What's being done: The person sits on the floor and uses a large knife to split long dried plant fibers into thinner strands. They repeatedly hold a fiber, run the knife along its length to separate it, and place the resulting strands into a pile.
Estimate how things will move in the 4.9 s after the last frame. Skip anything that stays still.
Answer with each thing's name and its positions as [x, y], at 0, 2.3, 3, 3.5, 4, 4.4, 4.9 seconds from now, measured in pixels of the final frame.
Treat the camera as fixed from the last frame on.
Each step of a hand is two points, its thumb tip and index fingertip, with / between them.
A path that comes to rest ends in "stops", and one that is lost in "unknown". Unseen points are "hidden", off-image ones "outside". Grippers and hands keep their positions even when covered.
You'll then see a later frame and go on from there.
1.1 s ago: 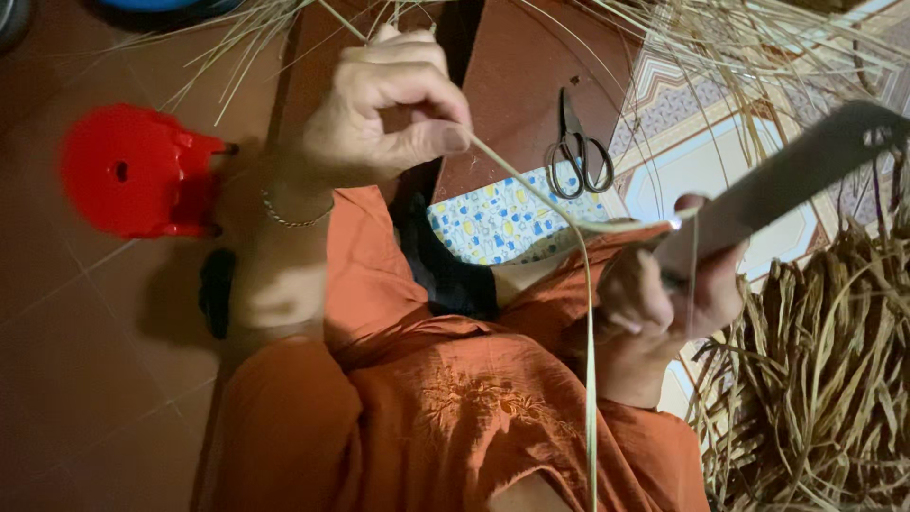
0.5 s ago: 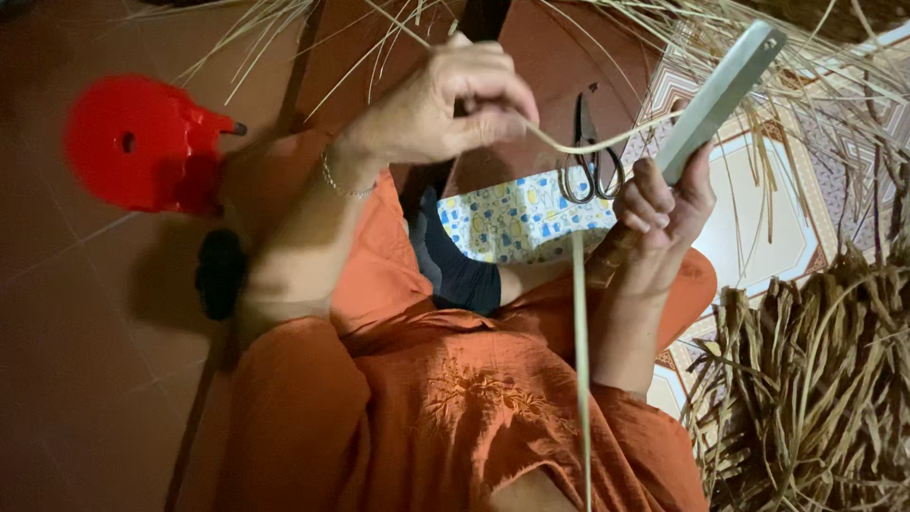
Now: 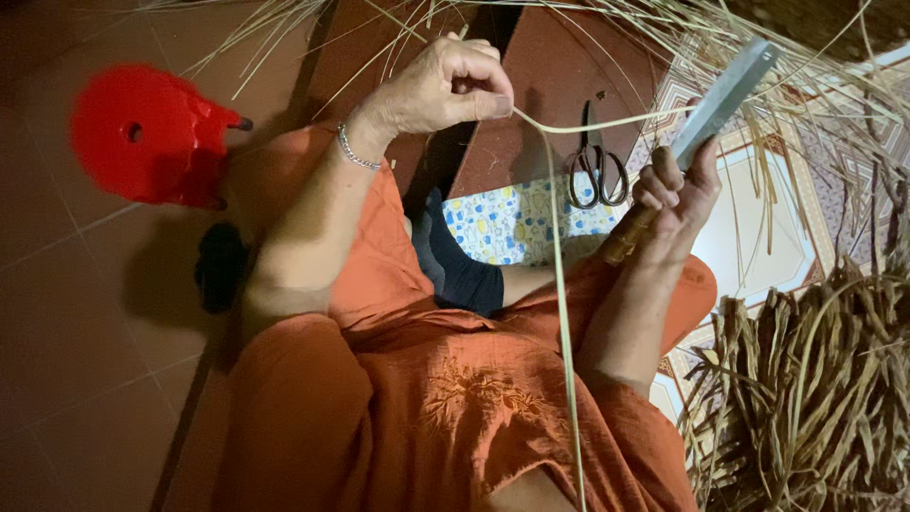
large knife with wooden handle: [687, 145] [526, 200] stops
black metal scissors: [593, 156] [614, 154] [628, 161] [520, 106] [494, 103] [488, 78] [464, 102]
long pale fiber strip: [540, 128] hidden hidden outside outside [537, 9] [527, 14]
right hand: [723, 135]/[699, 108] [618, 182]/[637, 168] [622, 159]/[645, 142] [570, 100]/[557, 61] [560, 82]/[535, 56] [548, 55]/[538, 40] [551, 73]/[535, 55]

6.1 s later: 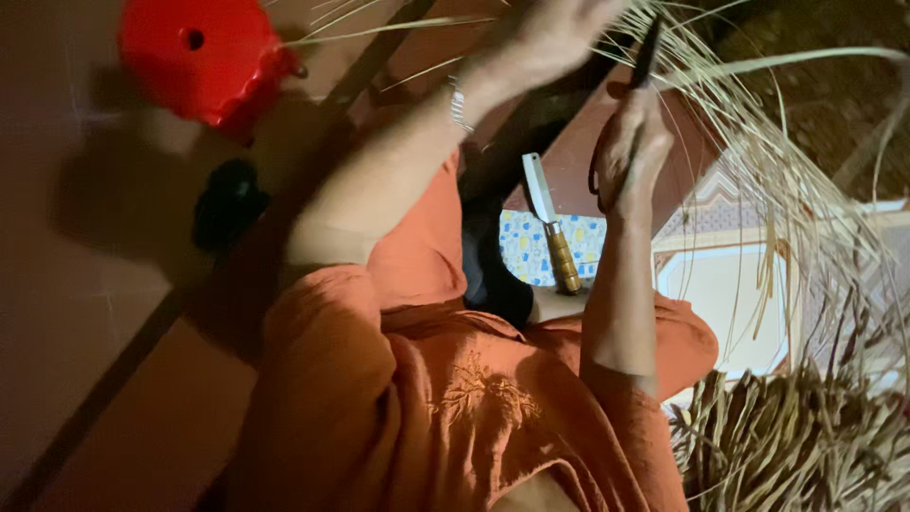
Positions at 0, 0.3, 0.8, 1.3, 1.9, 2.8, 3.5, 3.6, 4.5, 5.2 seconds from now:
large knife with wooden handle: [550, 223] [550, 223] [550, 223] [552, 208] [864, 225] outside outside outside outside outside
black metal scissors: [634, 94] [626, 190] [670, 216] [707, 235] stops
long pale fiber strip: [626, 28] [643, 53] [673, 94] [704, 137] [738, 144] [748, 199] [753, 209] [754, 213] [733, 203] [729, 205]
right hand: [651, 91]/[613, 96] [596, 197]/[616, 178] [618, 225]/[636, 210] [528, 228]/[544, 206] [798, 214]/[732, 200] [801, 270]/[759, 203] [788, 271]/[754, 216] [789, 269]/[756, 215] [783, 261]/[725, 197] [771, 247]/[723, 198]

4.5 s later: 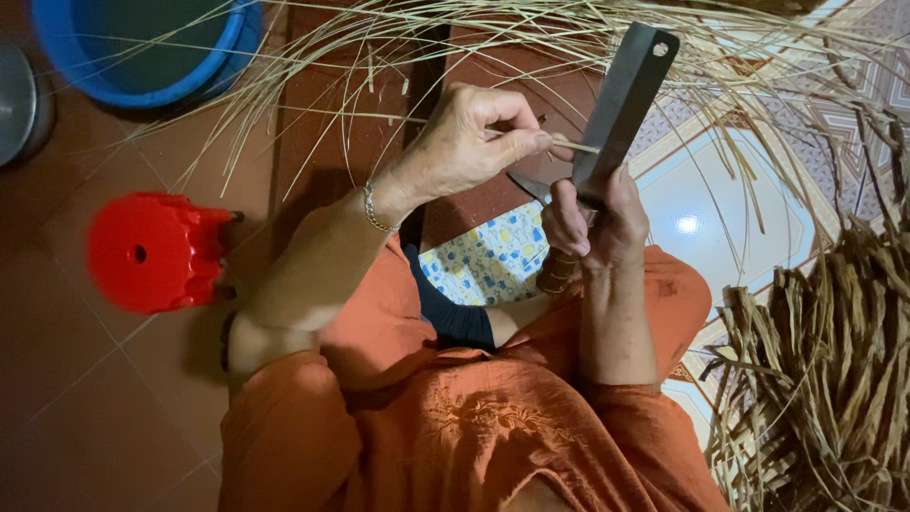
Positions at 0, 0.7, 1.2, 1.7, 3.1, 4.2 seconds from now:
large knife with wooden handle: [606, 154] [593, 153] [599, 145] [603, 144] [598, 139] [617, 138]
left hand: [547, 134]/[535, 143] [547, 143]/[536, 152] [530, 144]/[533, 126] [533, 144]/[524, 149] [535, 135]/[525, 142] [514, 124]/[510, 124]
right hand: [632, 166]/[553, 141] [619, 159]/[551, 144] [630, 152]/[581, 134] [628, 161]/[560, 143] [621, 152]/[560, 124] [646, 151]/[567, 132]

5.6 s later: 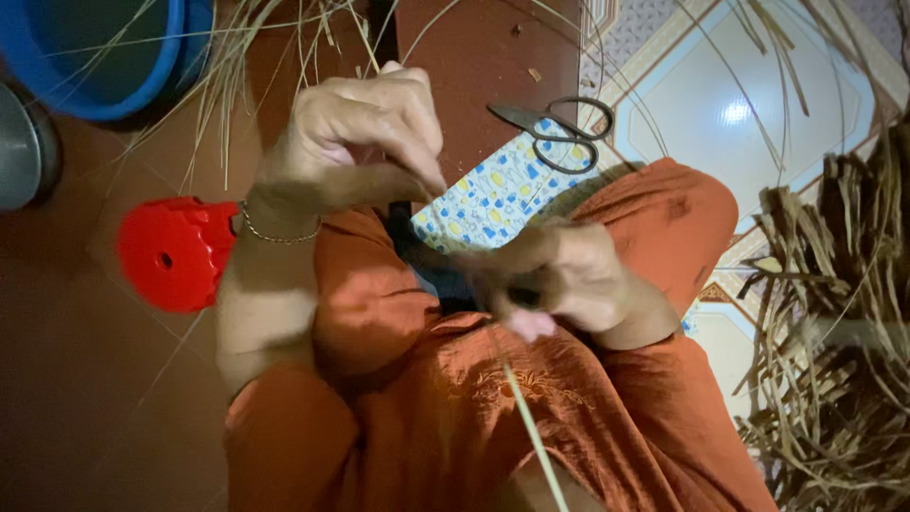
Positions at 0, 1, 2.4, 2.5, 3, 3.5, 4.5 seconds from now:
large knife with wooden handle: [519, 282] [589, 69] [636, 9] [640, 10] [658, 3] [660, 21] [691, 37]
long pale fiber strip: [469, 270] [500, 137] [472, 51] [476, 60] [479, 38] [503, 43] [474, 16]
left hand: [432, 200]/[432, 190] [418, 106]/[419, 109] [433, 54]/[434, 58] [442, 62]/[435, 63] [444, 45]/[440, 45] [455, 47]/[454, 46] [447, 43]/[443, 41]
right hand: [559, 293]/[484, 286] [628, 62]/[554, 67] outside outside outside outside/[666, 13] outside/[703, 21]

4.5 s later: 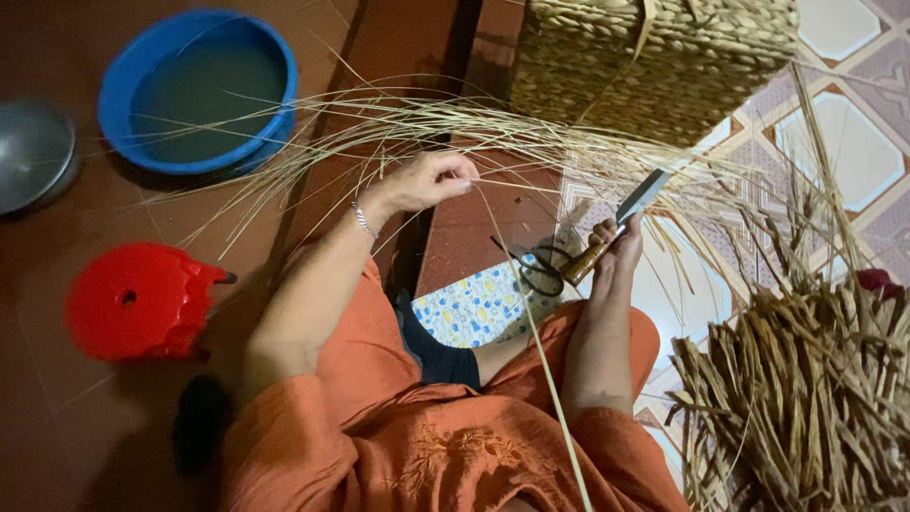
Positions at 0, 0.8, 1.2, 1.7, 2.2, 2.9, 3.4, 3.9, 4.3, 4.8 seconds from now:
large knife with wooden handle: [616, 228] [589, 220] [610, 230] [596, 243] [607, 247] [636, 245] [635, 238] [639, 232] [635, 222] [624, 223]
long pale fiber strip: [479, 182] [495, 206] [509, 218] [634, 116] hidden hidden hidden hidden hidden hidden
long pale fiber strip: hidden hidden hidden hidden hidden hidden hidden [418, 162] [384, 136] [469, 199]
left hand: [468, 188]/[465, 187] [472, 198]/[469, 205] [485, 213]/[490, 213] [620, 120]/[620, 123] [765, 176]/[741, 182] [485, 187]/[483, 180] [500, 137]/[499, 113] [502, 118]/[507, 119] [479, 114]/[483, 119] [383, 195]/[385, 194]
right hand: [647, 213]/[623, 220] [610, 217]/[586, 197] [634, 229]/[615, 202] [627, 243]/[614, 222] [638, 244]/[624, 223] [668, 243]/[649, 224] [669, 231]/[646, 215] [672, 225]/[648, 211] [664, 210]/[635, 194] [659, 210]/[632, 185]

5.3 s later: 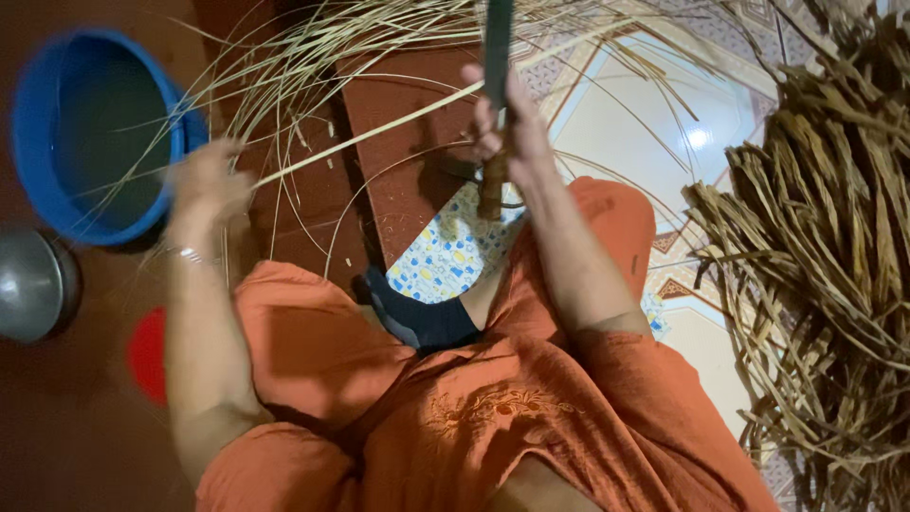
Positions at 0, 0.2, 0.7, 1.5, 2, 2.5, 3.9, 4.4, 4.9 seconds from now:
large knife with wooden handle: [495, 100] [431, 136] [569, 88] [486, 113] [548, 91] [534, 93] [490, 157] [495, 177] [490, 183]
long pale fiber strip: [363, 137] [395, 142] [333, 146] [396, 144] [351, 122] [331, 117] [331, 133] stops
left hand: [247, 182]/[244, 152] [376, 159]/[377, 144] [278, 160]/[281, 156] [418, 144]/[432, 141] [384, 121]/[380, 88] [379, 107]/[375, 90] [449, 155]/[448, 144] [444, 174]/[449, 163] [442, 174]/[449, 166]
right hand: [515, 72]/[468, 77] [448, 110]/[402, 120] [601, 56]/[549, 41] [507, 104]/[464, 83] [579, 87]/[523, 51] [559, 96]/[521, 57] [519, 167]/[461, 131] [524, 187]/[464, 151] [516, 194]/[462, 159]

